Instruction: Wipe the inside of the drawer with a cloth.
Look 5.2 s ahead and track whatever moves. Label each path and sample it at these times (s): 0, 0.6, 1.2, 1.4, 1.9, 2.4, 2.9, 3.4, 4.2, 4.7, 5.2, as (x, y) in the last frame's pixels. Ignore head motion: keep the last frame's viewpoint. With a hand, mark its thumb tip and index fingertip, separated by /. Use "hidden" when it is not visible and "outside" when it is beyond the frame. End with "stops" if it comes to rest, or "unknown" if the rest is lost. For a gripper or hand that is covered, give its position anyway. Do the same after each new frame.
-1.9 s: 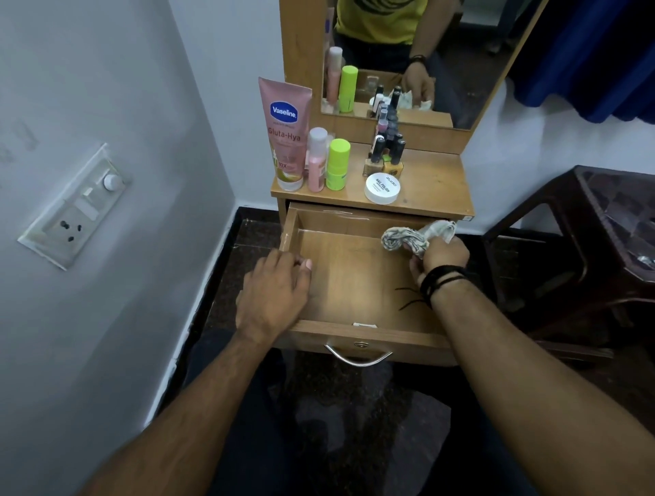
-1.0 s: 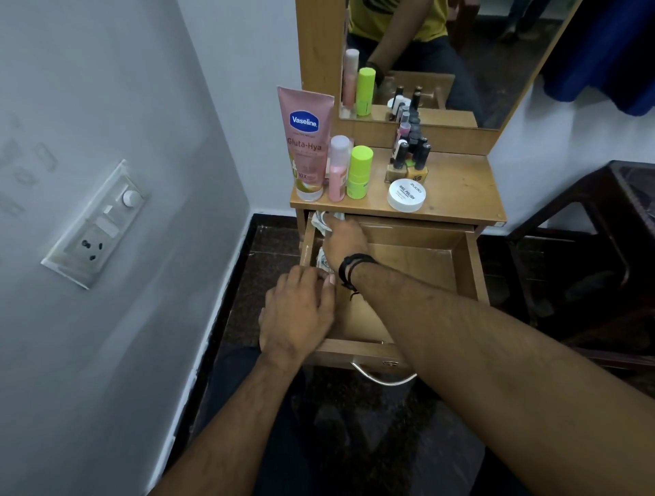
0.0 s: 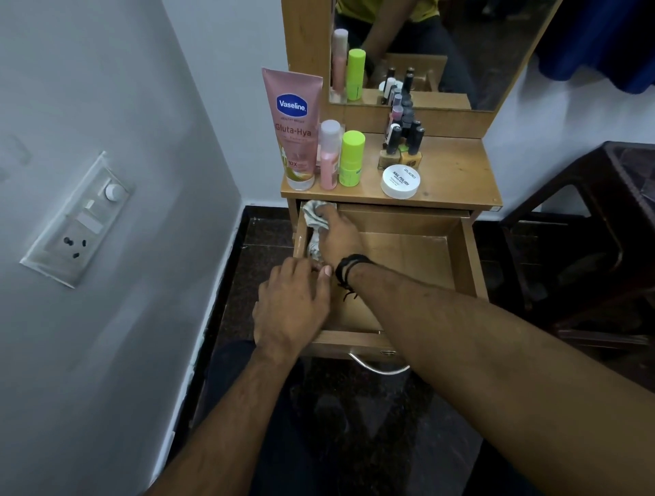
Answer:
striped white cloth: (314, 223) (391, 238) (284, 261) (288, 249) (298, 223) (343, 313) (317, 276) (317, 303) (356, 241) (398, 255) (421, 322)
left hand: (326, 269)/(319, 271) (321, 261)/(317, 262) (292, 251)/(277, 233) (292, 253)/(278, 233) (294, 252)/(282, 235) (296, 252)/(281, 234) (300, 252)/(283, 234) (301, 251)/(285, 235) (307, 254)/(293, 241) (310, 253)/(297, 244) (309, 255)/(298, 245)
right hand: (327, 229)/(316, 212) (402, 232)/(406, 215) (296, 281)/(284, 277) (313, 311)/(305, 310) (309, 234)/(296, 218) (349, 303)/(333, 309) (324, 303)/(310, 288) (329, 306)/(320, 289) (372, 246)/(361, 239) (411, 261)/(408, 246) (428, 321)/(429, 317)

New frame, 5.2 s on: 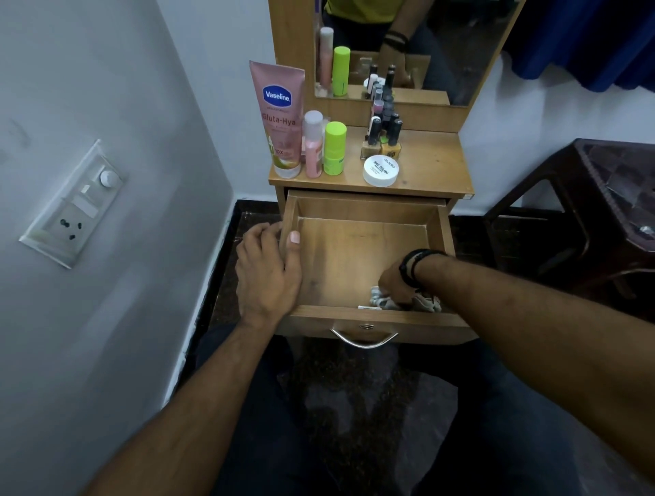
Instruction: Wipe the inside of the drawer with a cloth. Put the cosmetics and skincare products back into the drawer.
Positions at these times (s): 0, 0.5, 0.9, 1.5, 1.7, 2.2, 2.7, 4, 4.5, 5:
striped white cloth: (399, 302) (323, 302) (314, 302) (303, 305) (343, 306) (450, 315) (450, 316) (514, 136) (477, 123) (461, 121)
left hand: (293, 235)/(283, 228) (291, 234)/(284, 228) (264, 223)/(269, 227) (266, 221)/(273, 232) (275, 224)/(281, 230) (310, 251)/(303, 251) (312, 253)/(305, 252) (465, 137)/(440, 108) (439, 185)/(428, 176) (441, 180)/(424, 164)
right hand: (406, 300)/(407, 297) (314, 291)/(307, 293) (293, 288)/(297, 289) (291, 289)/(293, 293) (335, 294)/(323, 291) (432, 304)/(407, 293) (431, 300)/(420, 300) (487, 157)/(486, 159) (453, 171)/(452, 162) (452, 167)/(450, 152)

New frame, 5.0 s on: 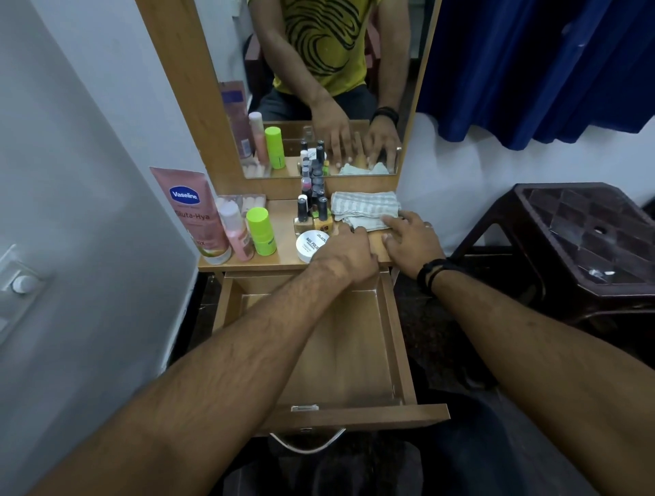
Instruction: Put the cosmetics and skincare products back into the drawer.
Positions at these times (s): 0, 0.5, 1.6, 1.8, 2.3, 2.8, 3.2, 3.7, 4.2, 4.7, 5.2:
striped white cloth: (365, 209) (363, 225) stops
round white jar: (311, 245) (318, 243) (363, 380) (365, 384) (372, 383) stops
beige nail polish with black cap: (303, 219) (303, 219) (303, 219) (303, 219) (303, 219) (307, 221) (310, 223) (311, 226) (337, 302) (354, 291) (356, 291)
yellow nail polish with black cap: (323, 218) (323, 218) (323, 218) (323, 218) (323, 218) (324, 218) (325, 217) (326, 222) (360, 298) (367, 289) (367, 289)
left hand: (373, 252)/(358, 235) (318, 257)/(304, 240) (352, 377)/(348, 369) (356, 382)/(350, 371) (344, 362)/(350, 349) (313, 207)/(320, 201) (299, 208)/(300, 201) (300, 208)/(300, 199) (337, 285)/(333, 276) (354, 286)/(348, 280) (355, 281)/(349, 276)
right hand: (387, 235)/(384, 219) (328, 247)/(333, 236) (354, 374)/(358, 362) (358, 382)/(365, 369) (367, 368)/(370, 356) (329, 223)/(328, 210) (321, 218)/(313, 195) (330, 207)/(327, 204) (368, 284)/(365, 281) (371, 287)/(374, 284) (373, 283)/(378, 284)

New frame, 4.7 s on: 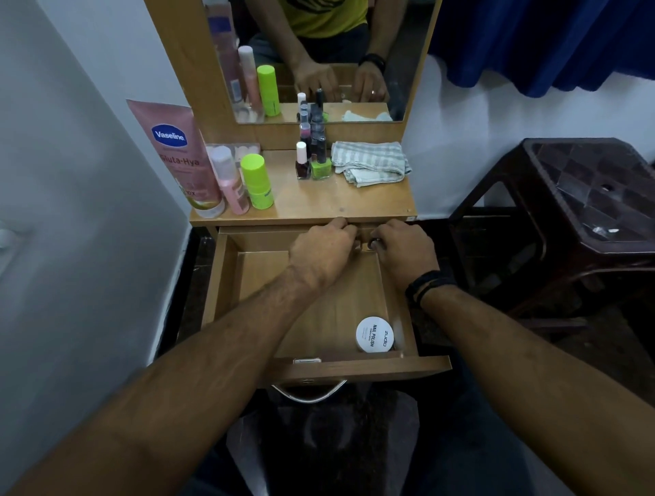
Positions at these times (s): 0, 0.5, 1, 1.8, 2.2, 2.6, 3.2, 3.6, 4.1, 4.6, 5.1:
dark nail polish with white cap: (302, 164) (302, 164) (302, 164) hidden hidden hidden (348, 250) (351, 255) stops
green nail polish with black cap: (321, 164) (321, 164) (321, 164) (318, 165) (317, 165) (318, 163) (370, 259) (368, 254) (365, 257) (367, 257) (370, 253)
left hand: (356, 241)/(349, 236) (356, 237)/(350, 232) (348, 236)/(346, 233) (309, 154)/(309, 145) (290, 155)/(295, 151) (297, 146)/(298, 139) (346, 241)/(347, 238) (354, 251)/(352, 250) (359, 244)/(351, 242) (357, 245)/(349, 240) (349, 189)/(343, 181)
right hand: (373, 243)/(376, 241) (375, 239)/(380, 240) (375, 240)/(378, 235) (326, 162)/(322, 138) (316, 152)/(321, 149) (323, 147)/(323, 148) (377, 245)/(373, 242) (375, 244)/(374, 242) (372, 241)/(376, 242) (375, 246)/(377, 239) (362, 203)/(367, 199)

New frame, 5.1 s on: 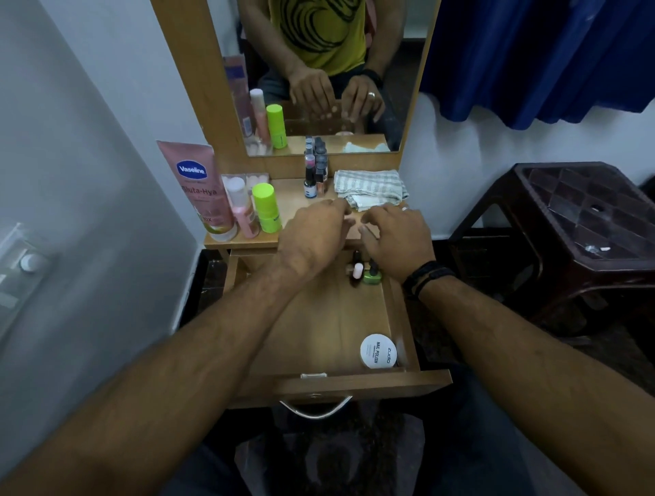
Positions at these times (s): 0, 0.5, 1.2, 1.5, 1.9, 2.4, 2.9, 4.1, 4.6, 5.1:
pale blue nail polish with black cap: (310, 186) (311, 187) (312, 189) (313, 194) (333, 220) (367, 285) stops
peach nail polish with black cap: (321, 184) (321, 183) (322, 182) (321, 183) (350, 221) (380, 276) stops
left hand: (351, 215)/(345, 207) (302, 165)/(307, 158) (303, 176)/(305, 169) (306, 175)/(305, 169) (334, 194)/(330, 193) (364, 281)/(362, 274) (367, 276)/(366, 268) (348, 203)/(344, 204) (302, 155)/(301, 154) (312, 161)/(308, 156)
right hand: (364, 227)/(368, 224) (332, 182)/(331, 168) (322, 183)/(326, 178) (325, 182)/(323, 183) (343, 209)/(349, 208) (377, 279)/(374, 273) (383, 276)/(381, 264) (366, 214)/(367, 210) (328, 176)/(328, 158) (319, 178)/(323, 170)

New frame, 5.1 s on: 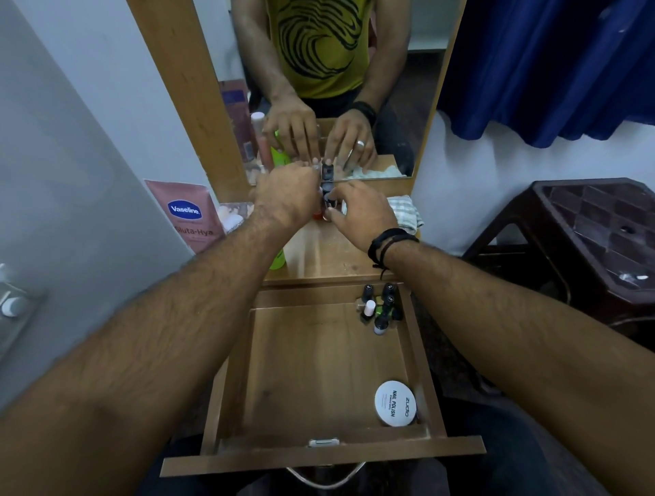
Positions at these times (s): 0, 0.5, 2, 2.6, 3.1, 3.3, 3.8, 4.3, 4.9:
pink nail polish with white cap: (318, 213) hidden hidden (369, 318) (369, 318) (369, 318) (369, 318) (369, 318) hidden
taupe nail polish with black cap: (330, 208) (343, 221) (393, 333) (393, 330) (393, 330) (393, 330) (393, 330) (393, 330) hidden
dark blue nail polish: hidden hidden (316, 202) (316, 202) hidden hidden hidden (356, 264) (370, 345)
gold nail polish with dark cap: hidden hidden (330, 197) (330, 197) (330, 197) (330, 197) (331, 196) (373, 250) (390, 333)
left hand: (318, 190)/(313, 184) (335, 196)/(327, 189) (371, 316)/(367, 307) (369, 268)/(363, 257) (320, 199)/(317, 178) (316, 197)/(314, 174) (314, 185)/(318, 164) (353, 233)/(349, 228) (366, 326)/(363, 320)
right hand: (326, 208)/(330, 199) (340, 214)/(345, 210) (398, 337)/(403, 330) (384, 276)/(389, 271) (335, 210)/(332, 181) (330, 204)/(327, 174) (327, 195)/(327, 184) (375, 246)/(375, 238) (389, 334)/(390, 327)

